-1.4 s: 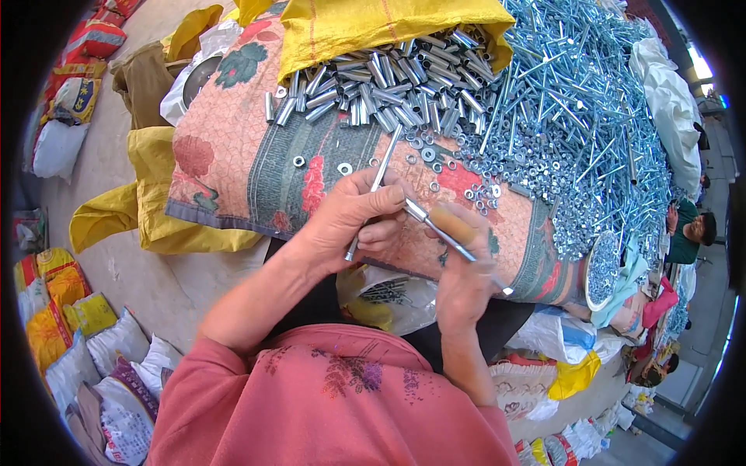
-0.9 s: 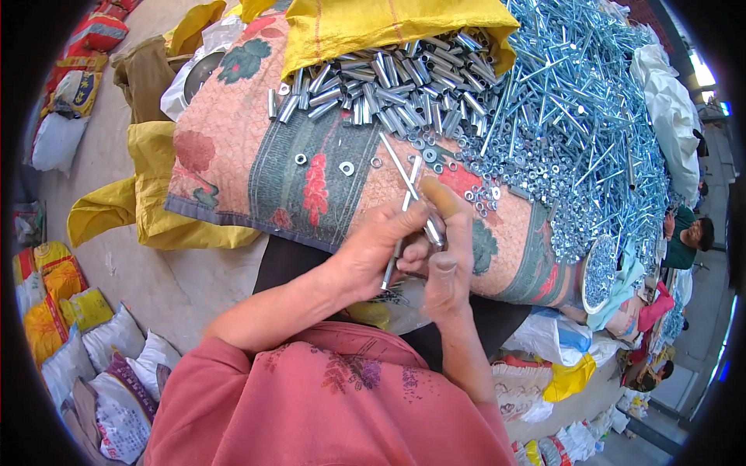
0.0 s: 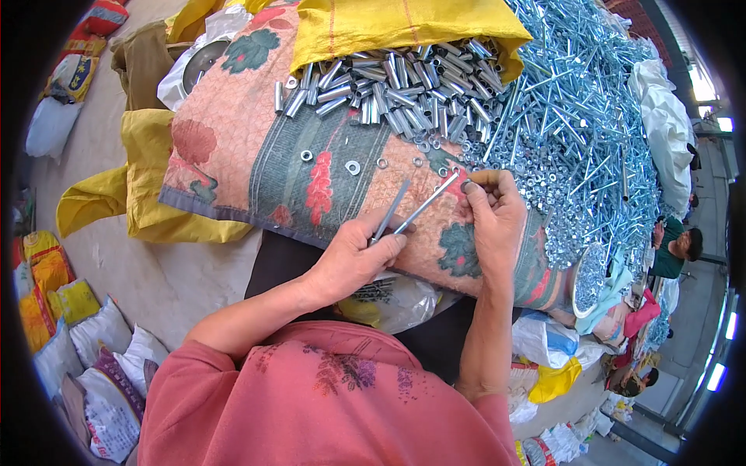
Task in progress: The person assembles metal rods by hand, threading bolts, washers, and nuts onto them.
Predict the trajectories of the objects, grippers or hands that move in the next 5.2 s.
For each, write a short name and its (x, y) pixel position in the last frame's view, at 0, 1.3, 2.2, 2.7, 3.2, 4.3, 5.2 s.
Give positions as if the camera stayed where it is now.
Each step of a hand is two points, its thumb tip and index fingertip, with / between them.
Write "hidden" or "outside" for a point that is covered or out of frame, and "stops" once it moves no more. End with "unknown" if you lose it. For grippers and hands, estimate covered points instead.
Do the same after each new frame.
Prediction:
long steel bolt: (420, 210) (457, 256) (437, 276) (492, 267) (467, 270) (480, 272) hidden
long steel bolt: (386, 219) (418, 245) (413, 258) (411, 231) (408, 237) (420, 240) (432, 272)
steel sleeve tube: hidden hidden hidden (445, 262) (425, 264) (440, 272) hidden
flat steel washer: (467, 186) (431, 265) (416, 281) (469, 265) (443, 267) (459, 272) hidden
left hand: (403, 237)/(410, 237) (426, 276)/(431, 275) (415, 292)/(415, 297) (424, 264)/(427, 271) (420, 267)/(421, 270) (429, 276)/(429, 278) (435, 277)/(452, 267)
right hand: (468, 187)/(471, 182) (529, 207)/(535, 205) (473, 270)/(477, 259) (483, 269)/(487, 257) (461, 271)/(462, 260) (503, 264)/(480, 240) (494, 218)/(500, 207)

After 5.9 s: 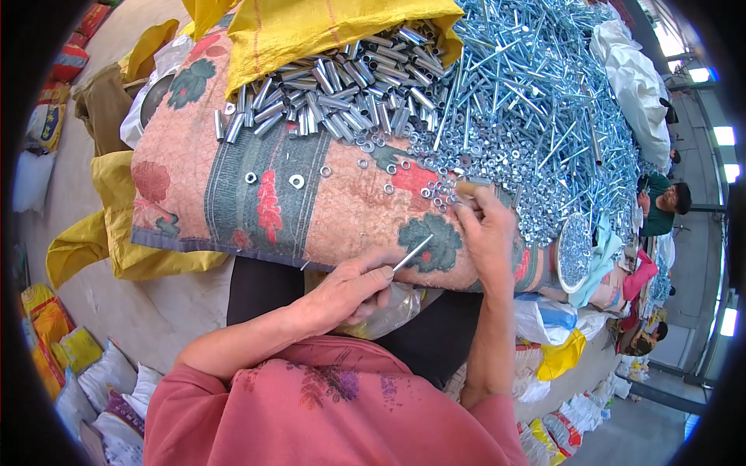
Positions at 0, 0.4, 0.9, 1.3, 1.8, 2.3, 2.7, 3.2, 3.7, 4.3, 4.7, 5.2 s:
long steel bolt: (407, 259) (407, 252) (408, 255) (417, 261) (417, 259) (406, 249) (412, 263) (422, 278) (448, 262) (449, 261) (454, 273) (448, 258)
flat steel washer: hidden hidden hidden (451, 244) (399, 268) (388, 261) (393, 275) (401, 282) (414, 270) (418, 270) (422, 286) (410, 270)
left hand: (393, 275)/(407, 260) (388, 265)/(402, 263) (387, 270)/(395, 271) (394, 274)/(397, 280) (389, 272)/(395, 279) (381, 265)/(383, 274) (385, 276)/(384, 285) (397, 288)/(397, 293) (407, 270)/(406, 284) (400, 271)/(404, 281) (413, 288)/(411, 299) (400, 267)/(399, 284)
right hand: (462, 208)/(464, 197) (459, 199)/(467, 194) (455, 229)/(449, 217) (451, 244)/(450, 231) (462, 214)/(471, 198) (488, 193)/(492, 193) (441, 253)/(450, 242) (425, 279)/(433, 259) (419, 270)/(426, 261) (459, 267)/(452, 235) (475, 257)/(457, 230) (429, 279)/(427, 262)

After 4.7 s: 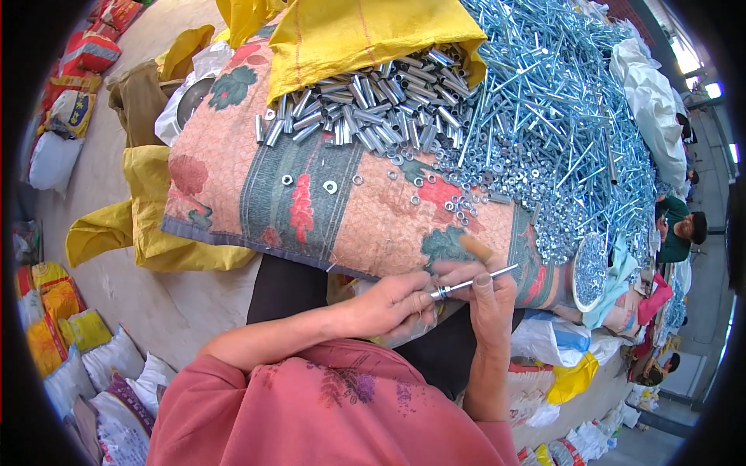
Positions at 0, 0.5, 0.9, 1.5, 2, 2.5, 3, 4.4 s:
long steel bolt: (471, 282) (465, 268) (467, 269) hidden hidden hidden hidden hidden
long steel bolt: hidden hidden hidden hidden hidden hidden (475, 162) (429, 230)
flat steel washer: (439, 294) (429, 278) hidden hidden hidden hidden hidden hidden
left hand: (431, 295)/(428, 306) (419, 274)/(418, 291) (420, 292)/(423, 273) (364, 151)/(393, 127) (369, 147)/(380, 138) (363, 170)/(374, 146) (386, 211)/(389, 194) (384, 224)/(380, 221)
right hand: (491, 266)/(476, 241) (447, 286)/(445, 271) (438, 273)/(440, 274) (481, 219)/(486, 202) (472, 152)/(493, 131) (503, 156)/(501, 132) (483, 184)/(471, 178) (489, 228)/(459, 220)

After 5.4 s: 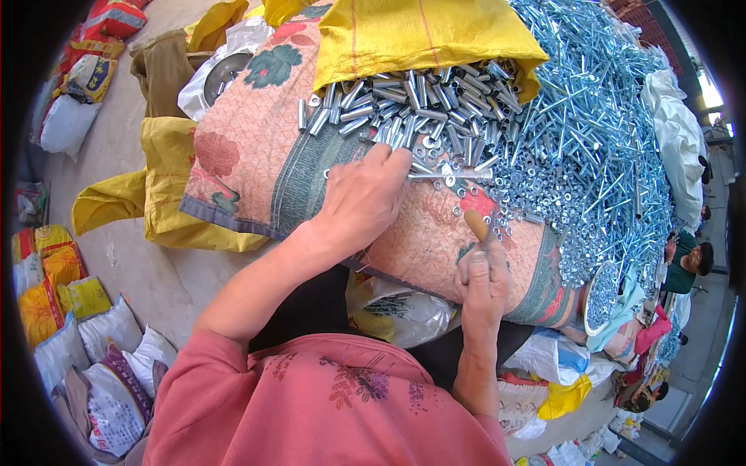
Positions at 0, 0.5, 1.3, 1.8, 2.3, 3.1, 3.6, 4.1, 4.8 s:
long steel bolt: (446, 176) (452, 197) (442, 211) (409, 194) (408, 195) (443, 243) (452, 273) (458, 262) (454, 269)
long steel bolt: (486, 239) (442, 252) (409, 219) (397, 190) (400, 196) (427, 235) (440, 257) (438, 238) (436, 249)
flat steel washer: hidden hidden hidden hidden hidden hidden (488, 268) (432, 269) (430, 275)
left hand: (406, 181)/(396, 176) (407, 214)/(411, 200) (455, 264)/(456, 260) (410, 224)/(413, 228) (395, 229)/(408, 229) (414, 260)/(413, 262) (423, 282)/(416, 288) (426, 271)/(427, 276) (423, 275)/(416, 286)
right hand: (475, 252)/(475, 220) (450, 272)/(447, 249) (450, 244)/(458, 219) (469, 191)/(473, 186) (464, 209)/(466, 200) (486, 224)/(487, 218) (502, 253)/(482, 258) (507, 227)/(511, 216) (494, 260)/(496, 252)

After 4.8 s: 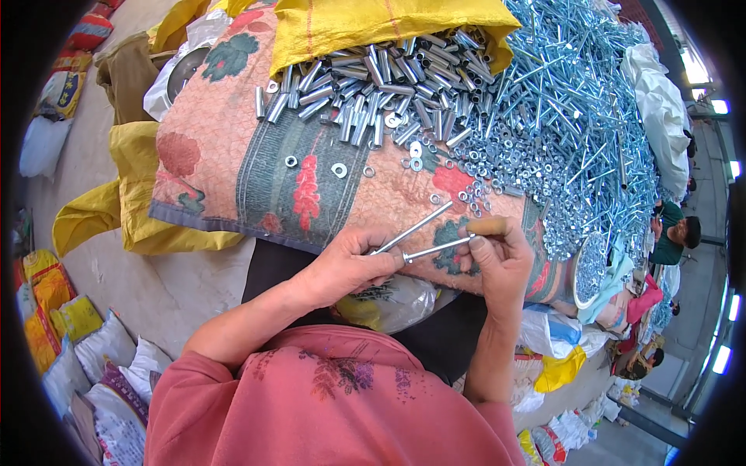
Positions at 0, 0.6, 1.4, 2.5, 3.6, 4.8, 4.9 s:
long steel bolt: (431, 249) (468, 257) (460, 247) (467, 251) (482, 264) hidden hidden
long steel bolt: (410, 230) (420, 225) (411, 233) (421, 229) (447, 253) (418, 217) (412, 213)
steel sleeve tube: hidden (419, 258) (418, 261) (429, 261) (444, 275) hidden hidden
flat steel washer: (407, 257) (437, 258) (428, 259) (441, 258) hidden hidden hidden
left hand: (399, 258)/(393, 271) (404, 257)/(409, 257) (410, 265)/(405, 270) (417, 264)/(418, 268) (432, 283)/(431, 267) (392, 247)/(396, 242) (388, 243)/(392, 239)
right hand: (473, 238)/(475, 228) (477, 257)/(483, 245) (461, 248)/(455, 234) (490, 251)/(473, 229) (460, 266)/(455, 265) (428, 171)/(434, 161) (430, 172)/(435, 162)

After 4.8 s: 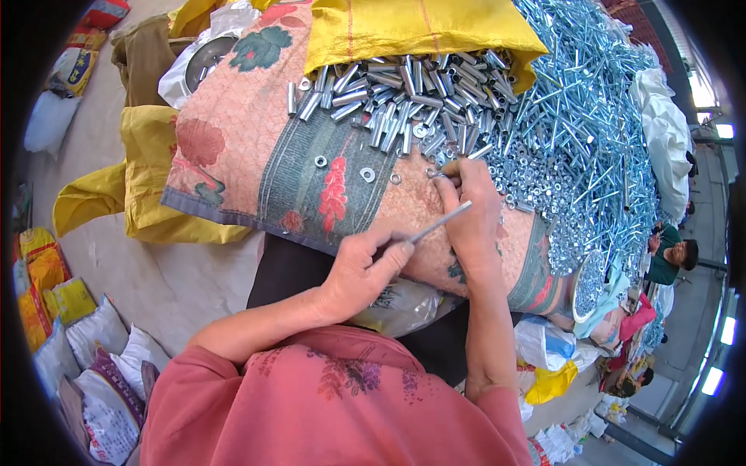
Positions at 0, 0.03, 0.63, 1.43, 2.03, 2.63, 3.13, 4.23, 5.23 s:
long steel bolt: (436, 225) (431, 221) (437, 253) (443, 245) (442, 246) (454, 271) (477, 254) (474, 262) hidden
left hand: (410, 252)/(413, 248) (406, 248)/(409, 245) (410, 264)/(405, 261) (422, 264)/(419, 267) (419, 263)/(415, 269) (417, 281)/(425, 282) (434, 267)/(426, 287) (432, 270)/(424, 280) (398, 299)/(401, 286)
right hand: (445, 181)/(452, 172) (447, 182)/(453, 173) (481, 236)/(478, 230) (515, 200)/(519, 200) (518, 217)/(518, 220) (450, 274)/(450, 263) (472, 266)/(471, 244) (452, 266)/(444, 257) (580, 180)/(595, 181)

